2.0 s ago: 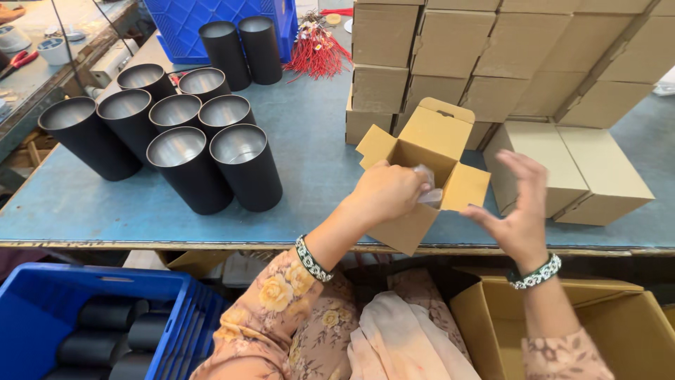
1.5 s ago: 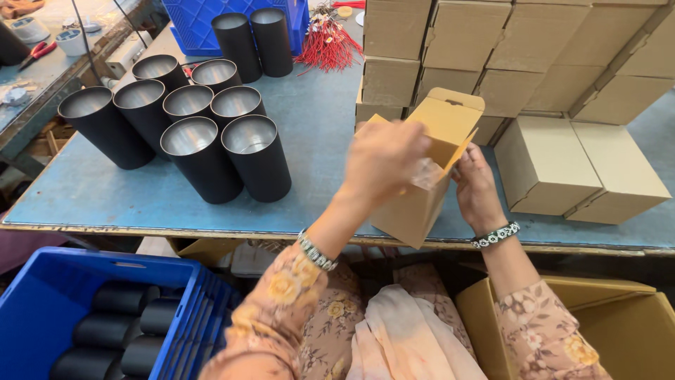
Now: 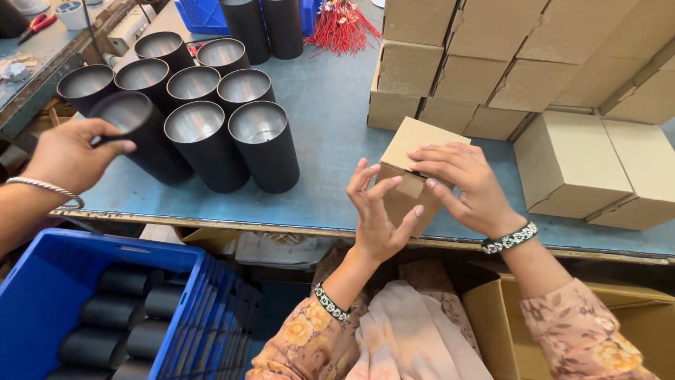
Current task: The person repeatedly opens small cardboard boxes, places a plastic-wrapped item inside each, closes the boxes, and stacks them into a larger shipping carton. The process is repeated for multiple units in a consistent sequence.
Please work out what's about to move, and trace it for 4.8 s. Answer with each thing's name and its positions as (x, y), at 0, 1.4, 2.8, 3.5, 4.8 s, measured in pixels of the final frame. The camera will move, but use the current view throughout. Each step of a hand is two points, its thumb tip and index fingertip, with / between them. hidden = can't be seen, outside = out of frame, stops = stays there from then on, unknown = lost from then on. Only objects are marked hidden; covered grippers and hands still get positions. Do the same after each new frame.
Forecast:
small cardboard box: (417, 174) (437, 173) outside outside (566, 161)
left hand: (420, 206)/(391, 177) (366, 179)/(367, 177) (365, 192)/(365, 189) (366, 193)/(364, 192) (459, 218)/(430, 165)
right hand: (428, 181)/(415, 167) (423, 191)/(424, 126) outside outside (493, 192)/(514, 162)

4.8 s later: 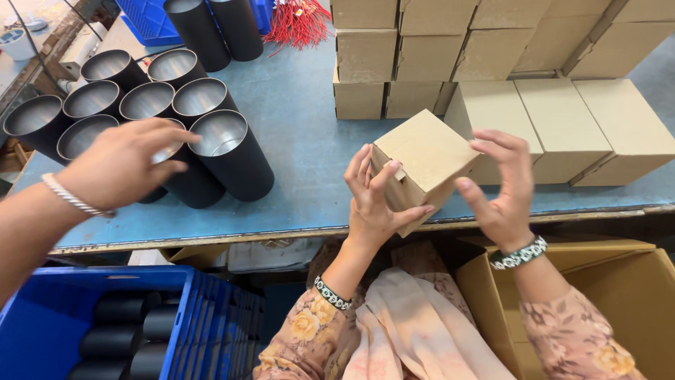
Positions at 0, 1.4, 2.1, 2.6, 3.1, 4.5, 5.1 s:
small cardboard box: (422, 169) (424, 176) (416, 188) (423, 181) (426, 188) (426, 179) (422, 182)
black metal cylinder: hidden hidden hidden (430, 166) (430, 166) (431, 155) (431, 133)
clear plastic bag: hidden hidden hidden (431, 153) (444, 159) (438, 144) (438, 144)
left hand: (432, 208)/(393, 161) (391, 193)/(367, 183) (408, 166)/(407, 130) (375, 116)/(382, 107) (424, 144)/(432, 146) (421, 185)/(425, 182) (414, 181)/(412, 162)
right hand: (458, 181)/(475, 147) (506, 72)/(490, 49) (436, 211)/(426, 174) (436, 208)/(469, 187) (497, 163)/(494, 154) (396, 205)/(495, 149) (405, 198)/(471, 127)

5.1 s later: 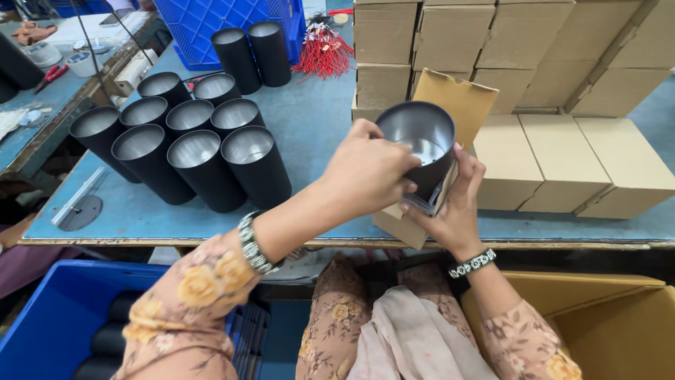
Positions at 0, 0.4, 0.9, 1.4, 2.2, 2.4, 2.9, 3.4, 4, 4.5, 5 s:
small cardboard box: (417, 195) (407, 183) (415, 187) (422, 196) (416, 202) (422, 207) (419, 193) (420, 199) (418, 203) (409, 195) (410, 197)
black metal cylinder: (417, 146) (123, 132) (102, 202) (107, 185) stops
clear plastic bag: (427, 198) (410, 159) (421, 165) (429, 170) (422, 188) (424, 179) (423, 167) hidden hidden hidden hidden
left hand: (408, 192)/(406, 176) (121, 192)/(80, 163) (120, 196)/(102, 188) (250, 162)/(218, 128) (419, 181)/(422, 176) (371, 161)/(368, 136) (426, 202)/(415, 191) (414, 176)/(405, 167) (406, 189)/(403, 181) (384, 193)/(367, 163) (383, 192)/(393, 190)
right hand: (401, 209)/(461, 147) (409, 198)/(447, 148) (415, 202)/(454, 154) (422, 208)/(467, 153) (425, 216)/(451, 171) (438, 204)/(458, 164) (422, 200)/(445, 148) (428, 214)/(437, 180) (462, 156)/(498, 118) (417, 196)/(412, 186) (419, 210)/(411, 203)

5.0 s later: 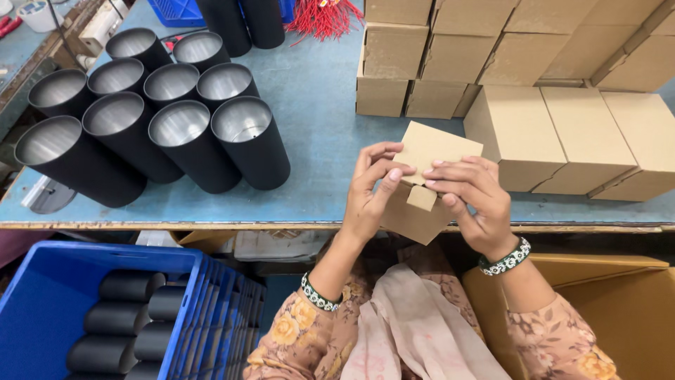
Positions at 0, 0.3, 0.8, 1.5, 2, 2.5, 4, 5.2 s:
small cardboard box: (517, 135) (517, 135) (517, 135) (517, 135) (517, 135) (517, 135) outside outside
small cardboard box: (430, 179) (436, 175) (432, 178) (460, 211) (458, 151) (467, 132) (619, 258) outside
small cardboard box: (583, 137) (583, 137) (583, 137) (583, 137) (583, 137) (583, 137) outside outside
small cardboard box: (641, 142) (641, 142) (641, 142) (641, 142) (641, 142) (641, 142) outside outside
left hand: (399, 173)/(409, 170) (400, 174)/(413, 173) (401, 175)/(413, 172) (350, 186)/(365, 178) (349, 165)/(349, 162) (359, 170)/(356, 169) (603, 241)/(589, 212) (664, 277)/(654, 261)
right hand: (439, 193)/(431, 186) (425, 213)/(434, 188) (427, 198)/(432, 196) (457, 239)/(457, 163) (420, 193)/(479, 174) (429, 210)/(490, 182) outside outside

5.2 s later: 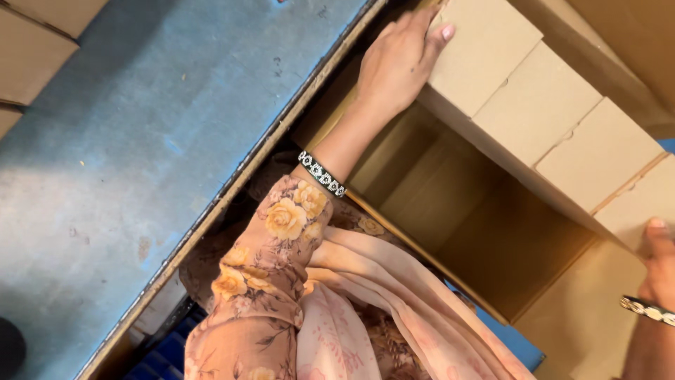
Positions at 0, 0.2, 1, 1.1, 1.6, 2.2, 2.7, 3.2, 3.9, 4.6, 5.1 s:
small cardboard box: (536, 106) (526, 116) (532, 111) (531, 115) (533, 119) (401, 141) stops
small cardboard box: (477, 55) (471, 61) (491, 51) (474, 43) (474, 44) (432, 91) (427, 90) (415, 109) (406, 85) (453, 86) (438, 96)
small cardboard box: (597, 156) (588, 163) (591, 156) (587, 157) (582, 160) (479, 163) (479, 163) (470, 159) (466, 122) (498, 122) (498, 122)
small cardboard box: (646, 206) (647, 209) (629, 190) (625, 188) (620, 192) (557, 170) (559, 163) (538, 157) stops
left hand: (445, 31)/(433, 9) (442, 46)/(429, 17) (452, 135)/(551, 30) (455, 144)/(564, 51) (463, 140)/(551, 77) (435, 147)/(477, 124) (460, 135)/(469, 119) (434, 154)/(455, 139) (420, 105)/(449, 82) (410, 107)/(422, 93) (404, 122)/(397, 102)
right hand: (638, 229)/(652, 217) (643, 227)/(667, 215) (560, 218)/(659, 140) (559, 213)/(654, 144) (561, 210)/(650, 146) (498, 198)/(526, 140) (499, 189)/(525, 136) (470, 187)/(483, 142) (440, 140)/(473, 84) (436, 130)/(460, 92) (429, 132)/(456, 90)

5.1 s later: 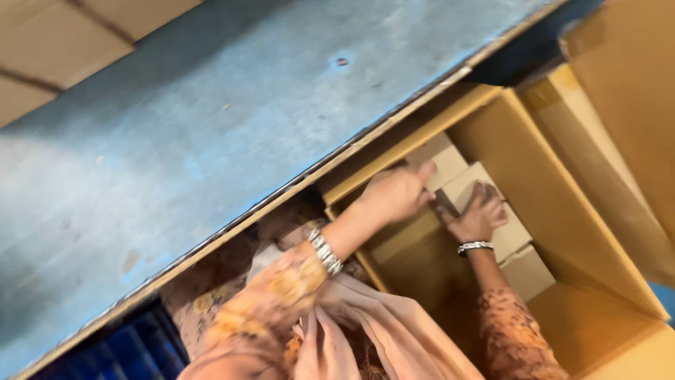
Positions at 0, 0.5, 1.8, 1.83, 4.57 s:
small cardboard box: (467, 190) (454, 164) (455, 155) stops
left hand: (424, 199)/(425, 176) (405, 212)/(396, 206) (416, 204)/(404, 203) (415, 205)/(403, 203) outside
right hand: (442, 208)/(481, 180) (435, 189)/(475, 141) (406, 277)/(413, 270) (420, 277)/(428, 271) outside

